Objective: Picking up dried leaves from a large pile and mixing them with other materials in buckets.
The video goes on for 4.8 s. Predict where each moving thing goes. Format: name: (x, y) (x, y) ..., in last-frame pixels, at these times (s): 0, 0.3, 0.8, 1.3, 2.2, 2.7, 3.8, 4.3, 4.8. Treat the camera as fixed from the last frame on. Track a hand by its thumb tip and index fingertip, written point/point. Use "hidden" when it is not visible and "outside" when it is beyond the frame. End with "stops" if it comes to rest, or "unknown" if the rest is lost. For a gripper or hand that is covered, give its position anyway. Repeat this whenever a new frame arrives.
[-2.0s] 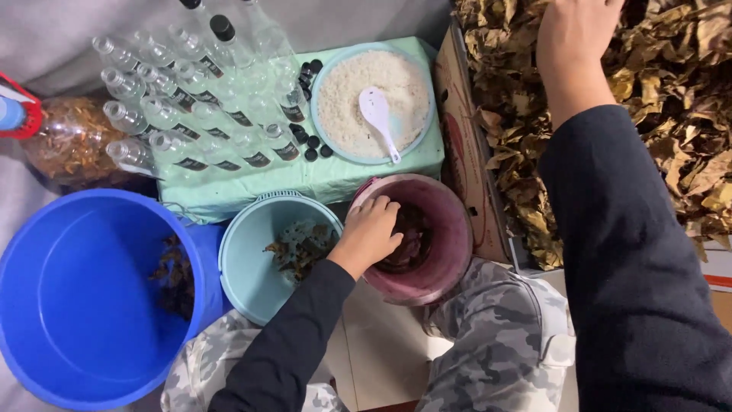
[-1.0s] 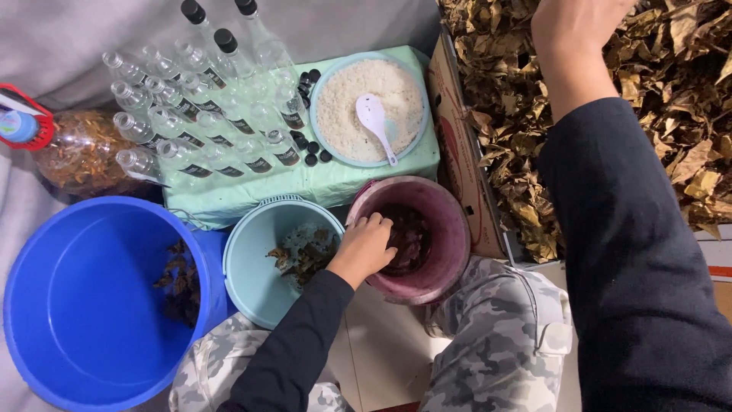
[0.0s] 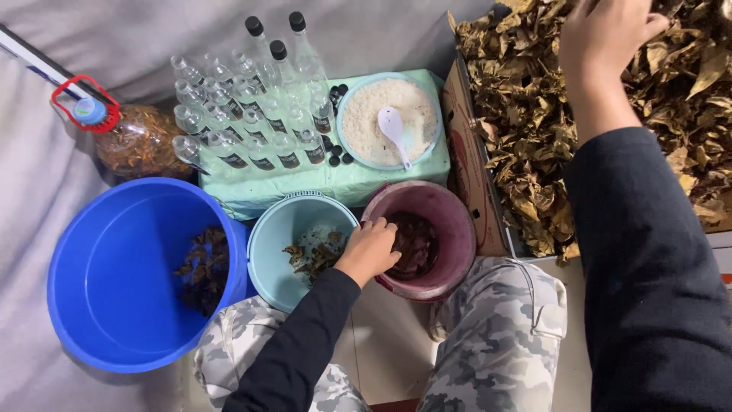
bunch of dried brown leaves: hidden (440, 65) (352, 204) (365, 212) (386, 226) hidden hidden hidden (347, 249)
small dried leaf: hidden hidden hidden hidden hidden hidden outside (388, 197) hidden
left hand: (398, 254)/(392, 227) (385, 227)/(371, 196) (372, 249)/(346, 184) (407, 264)/(403, 226) (390, 222)/(376, 235) (391, 232)/(379, 236) (394, 244)/(385, 247) (363, 224)/(357, 191) (337, 246)/(338, 241)

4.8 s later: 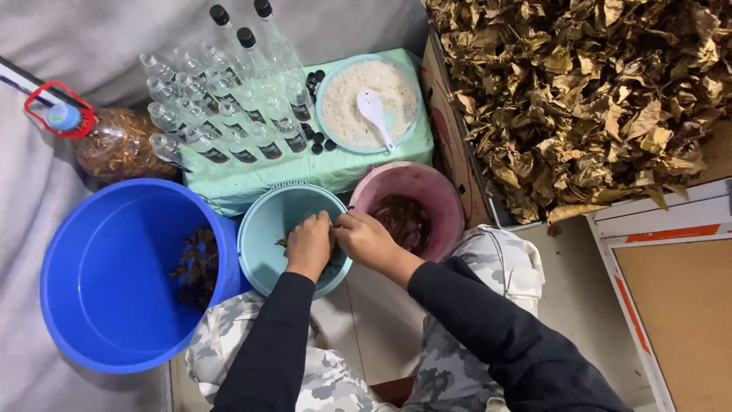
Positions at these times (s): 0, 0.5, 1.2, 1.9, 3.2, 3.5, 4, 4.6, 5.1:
bunch of dried brown leaves: (333, 235) (340, 241) (341, 240) (338, 234) (325, 241) (331, 240) (334, 228) (326, 230) (304, 237)
thin dried leaf: hidden hidden (645, 118) (539, 72) hidden hidden hidden hidden hidden
flat brown dried leaf: hidden hidden hidden hidden (400, 161) (400, 161) (392, 158) (317, 204) hidden
left hand: (323, 233)/(324, 228) (332, 243)/(328, 252) (334, 243)/(332, 240) (333, 236)/(326, 226) (315, 238)/(320, 225) (328, 242)/(322, 237) (330, 235)/(327, 225) (311, 235)/(309, 212) (289, 247)/(297, 219)
right hand: (335, 232)/(340, 238) (368, 237)/(370, 236) (641, 119)/(661, 130) (565, 43)/(576, 43) (328, 239)/(325, 241) (353, 222)/(353, 215) (405, 164)/(406, 153) (334, 213)/(329, 208) (307, 236)/(311, 237)

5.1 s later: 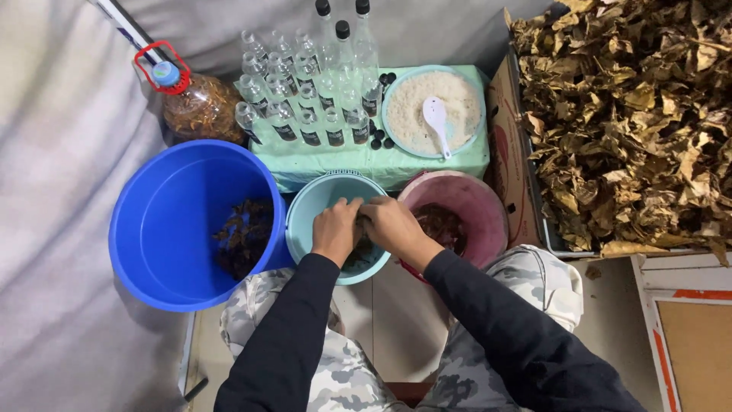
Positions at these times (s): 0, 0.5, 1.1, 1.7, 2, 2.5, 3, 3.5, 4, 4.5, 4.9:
left hand: (344, 226)/(357, 201) (356, 217)/(355, 215) (345, 217)/(347, 206) (358, 231)/(355, 212) (355, 224)/(352, 219) (350, 229)/(355, 199) (345, 224)/(346, 231) (340, 228)/(342, 226) (359, 232)/(355, 215) (348, 224)/(348, 227) (351, 233)/(356, 225)
right hand: (364, 218)/(367, 221) (354, 239)/(351, 197) (348, 212)/(350, 199) (344, 196)/(353, 208) (350, 228)/(360, 190) (357, 237)/(355, 192) (356, 227)/(356, 222) (350, 228)/(356, 229) (352, 212)/(361, 197) (361, 237)/(356, 221) (362, 226)/(365, 227)

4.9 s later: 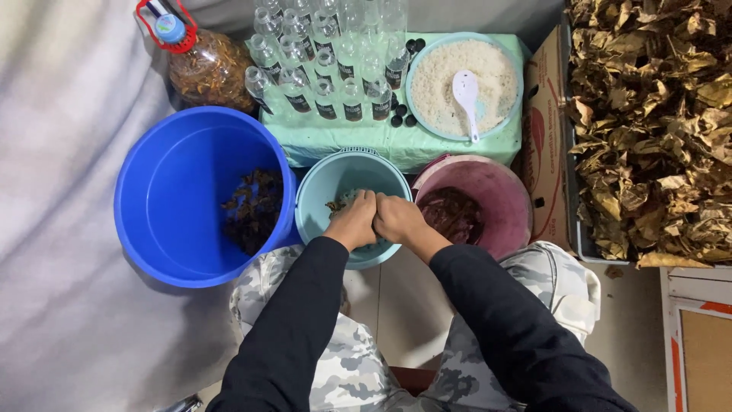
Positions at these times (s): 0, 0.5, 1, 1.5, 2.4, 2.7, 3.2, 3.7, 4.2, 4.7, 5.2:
bunch of dried brown leaves: (375, 217) (371, 213) (371, 220) (373, 219) (375, 217) (372, 218) (375, 220) (359, 224) (367, 213) stops
left hand: (365, 218)/(370, 209) (357, 209)/(360, 204) (361, 216)/(360, 222) (375, 219)/(372, 201) (366, 213)/(363, 224) (365, 210)/(364, 206) (370, 223)/(374, 193) (355, 216)/(354, 214) (364, 232)/(348, 198) (467, 218)/(470, 170) (488, 215)/(484, 176)
right hand: (377, 211)/(380, 211) (372, 215)/(363, 206) (365, 202)/(383, 219) (373, 210)/(367, 200) (376, 228)/(378, 223) (375, 220)/(384, 221) (375, 221)/(373, 207) (362, 217)/(367, 213) (377, 229)/(379, 202) (469, 206)/(473, 174) outside

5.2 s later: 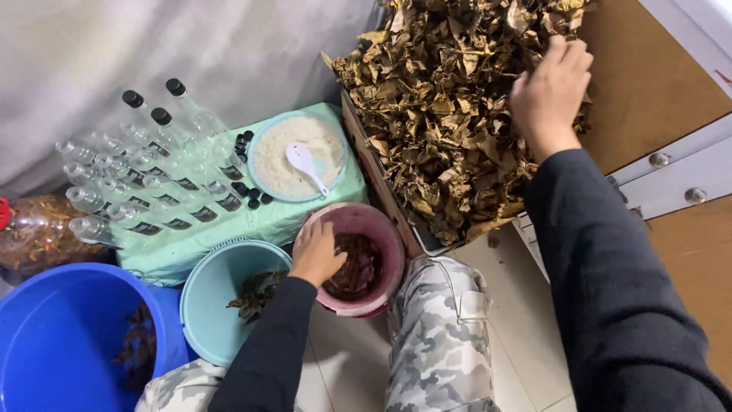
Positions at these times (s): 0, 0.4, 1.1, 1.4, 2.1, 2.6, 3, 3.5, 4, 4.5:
bunch of dried brown leaves: hidden (537, 65) (394, 126) (315, 232) (372, 231) (358, 225) (348, 220) (334, 213) (286, 274) (299, 270)
thin dried leaf: hidden hidden hidden hidden hidden hidden (535, 75) (350, 169) hidden hidden
left hand: (345, 252)/(330, 222) (356, 252)/(346, 225) (344, 245)/(330, 211) (311, 243)/(309, 214) (364, 237)/(358, 227) (424, 168)/(432, 147) (405, 193)/(406, 188) (328, 229)/(322, 198) (272, 276)/(271, 258) (291, 275)/(287, 283)
right hand: (532, 78)/(546, 45) (543, 76)/(551, 80) (417, 155)/(397, 140) (315, 242)/(313, 243) (372, 240)/(378, 228) (535, 93)/(542, 65) (541, 81)/(539, 66) (363, 176)/(351, 171) (285, 286)/(281, 285) (329, 237)/(332, 228)

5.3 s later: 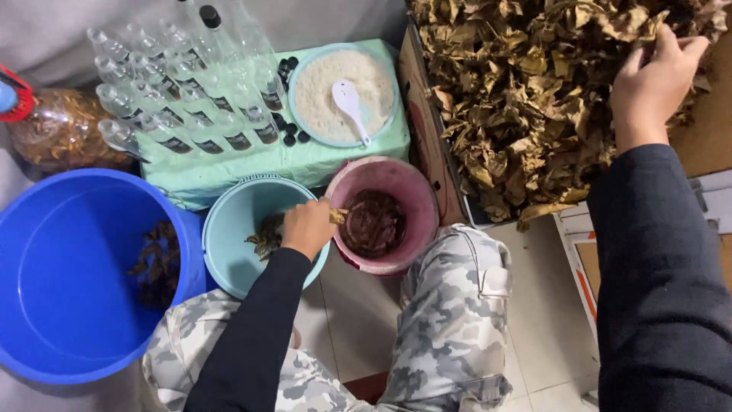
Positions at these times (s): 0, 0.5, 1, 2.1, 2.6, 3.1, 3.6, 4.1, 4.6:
bunch of dried brown leaves: (336, 215) (336, 211) (300, 224) (282, 234) (287, 236) (290, 235) (286, 241) (274, 219) (283, 234)
curled dried leaf: (647, 34) (613, 1) (304, 188) hidden hidden hidden hidden hidden hidden
left hand: (324, 222)/(321, 217) (327, 217)/(319, 204) (285, 229)/(271, 177) (268, 234)/(269, 242) (281, 243)/(281, 223) (278, 237)/(280, 236) (276, 237)/(276, 249) (272, 239)/(267, 206) (270, 231)/(273, 220)
right hand: (644, 43)/(652, 45) (607, 13)/(598, 15) (323, 188)/(320, 192) (278, 236)/(280, 226) (285, 247)/(272, 206) (296, 239)/(291, 234) (279, 239)/(295, 240) (273, 234)/(272, 224) (275, 229)/(274, 236)

